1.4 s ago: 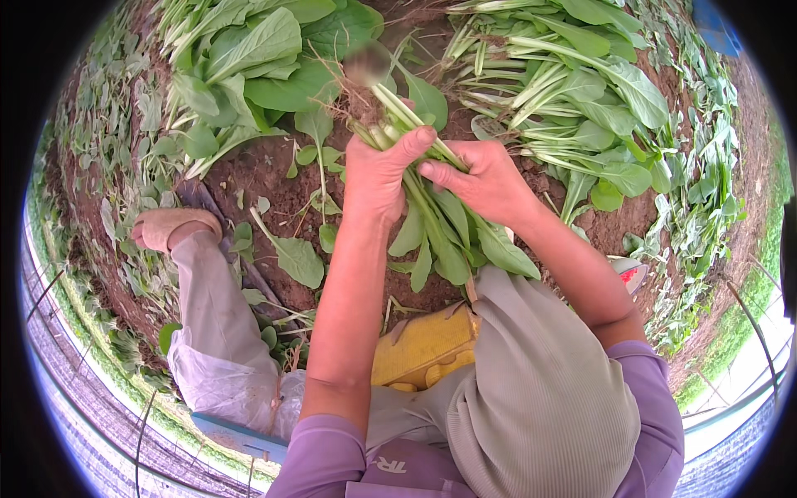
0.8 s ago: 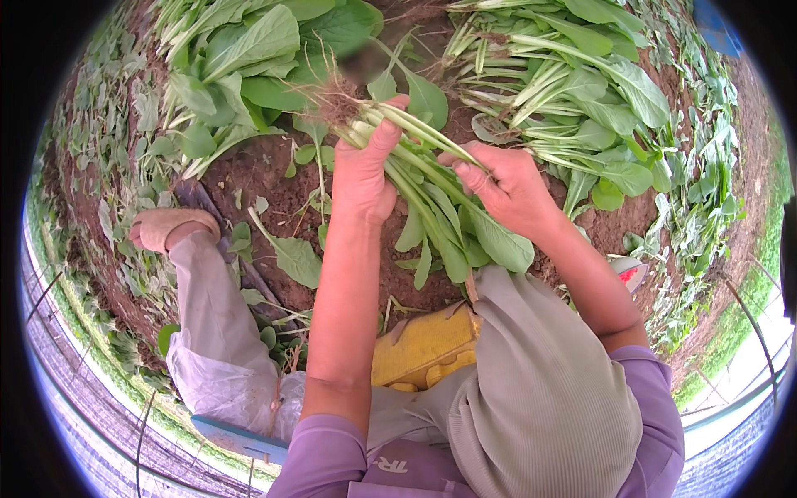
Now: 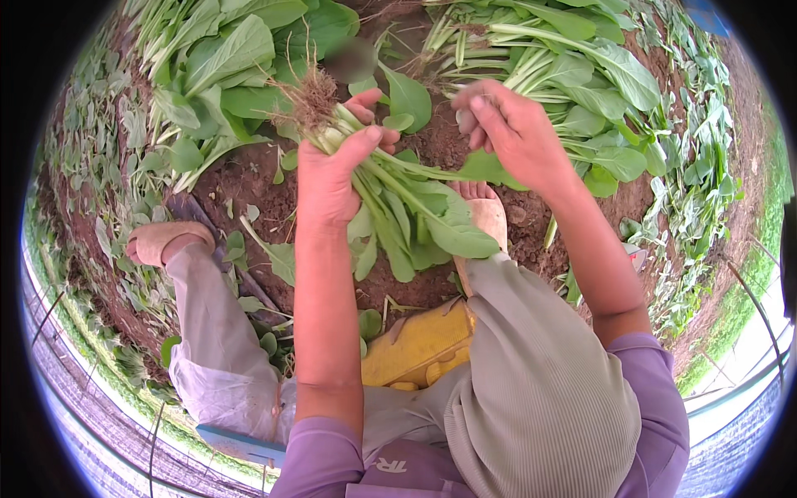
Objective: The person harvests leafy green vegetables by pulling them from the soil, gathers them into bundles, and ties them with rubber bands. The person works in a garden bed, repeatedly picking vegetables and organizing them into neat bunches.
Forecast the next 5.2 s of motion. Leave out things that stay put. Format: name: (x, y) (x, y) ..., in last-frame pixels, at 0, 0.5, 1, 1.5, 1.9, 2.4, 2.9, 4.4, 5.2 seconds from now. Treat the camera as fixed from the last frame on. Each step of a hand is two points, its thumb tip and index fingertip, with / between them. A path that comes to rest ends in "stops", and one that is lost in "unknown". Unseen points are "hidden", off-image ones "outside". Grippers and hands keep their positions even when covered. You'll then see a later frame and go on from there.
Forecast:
bunch of leafy greens with roots: (384, 184) (407, 192) (422, 196) (366, 238) (387, 229) (373, 218) (384, 218) (427, 212) (433, 196)
single leafy green plant: (572, 184) (572, 184) (572, 184) (572, 184) (566, 186) (400, 156) (405, 191) hidden hidden
handful of leafy greens: (580, 134) (580, 134) (580, 134) (580, 134) (580, 134) (580, 134) (580, 134) (598, 168) (504, 164)
left hand: (379, 130)/(368, 112) (418, 144)/(410, 118) (418, 135)/(408, 121) (342, 214)/(332, 173) (389, 187)/(377, 152) (365, 160)/(353, 130) (361, 158)/(351, 139) (434, 172)/(423, 150) (463, 165)/(456, 132)
right hand: (468, 107)/(457, 106) (458, 126)/(440, 110) (423, 144)/(421, 122) (564, 221)/(551, 207) (564, 180)/(567, 169) (405, 171)/(406, 152) (408, 202)/(409, 179) (603, 144)/(557, 127) (465, 154)/(484, 116)

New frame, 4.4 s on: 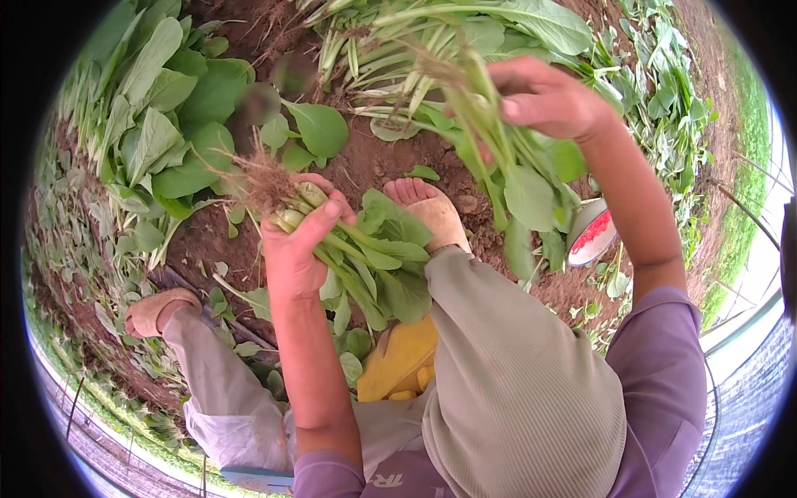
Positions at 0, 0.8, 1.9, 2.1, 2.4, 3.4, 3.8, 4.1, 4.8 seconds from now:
bunch of leafy greens with roots: (342, 243) (344, 226) (338, 221) (340, 218) (343, 216) (344, 213) (346, 217) (344, 220) (352, 215)
handful of leafy greens: (508, 143) (425, 164) (426, 170) (408, 179) (395, 176) (394, 177) (394, 174) (411, 169) (416, 175)
left hand: (336, 203)/(323, 183) (362, 187)/(350, 154) (339, 174)/(327, 149) (331, 164)/(317, 141) (331, 163)/(316, 145) (323, 164)/(305, 144) (329, 173)/(312, 148) (325, 179)/(302, 155) (342, 178)/(316, 147)
right hand: (504, 114)/(454, 110) (377, 168)/(390, 120) (373, 147)/(358, 128) (345, 157)/(336, 140) (337, 155)/(331, 137) (341, 172)/(336, 150) (339, 154)/(337, 147) (348, 154)/(351, 150) (361, 162)/(368, 167)

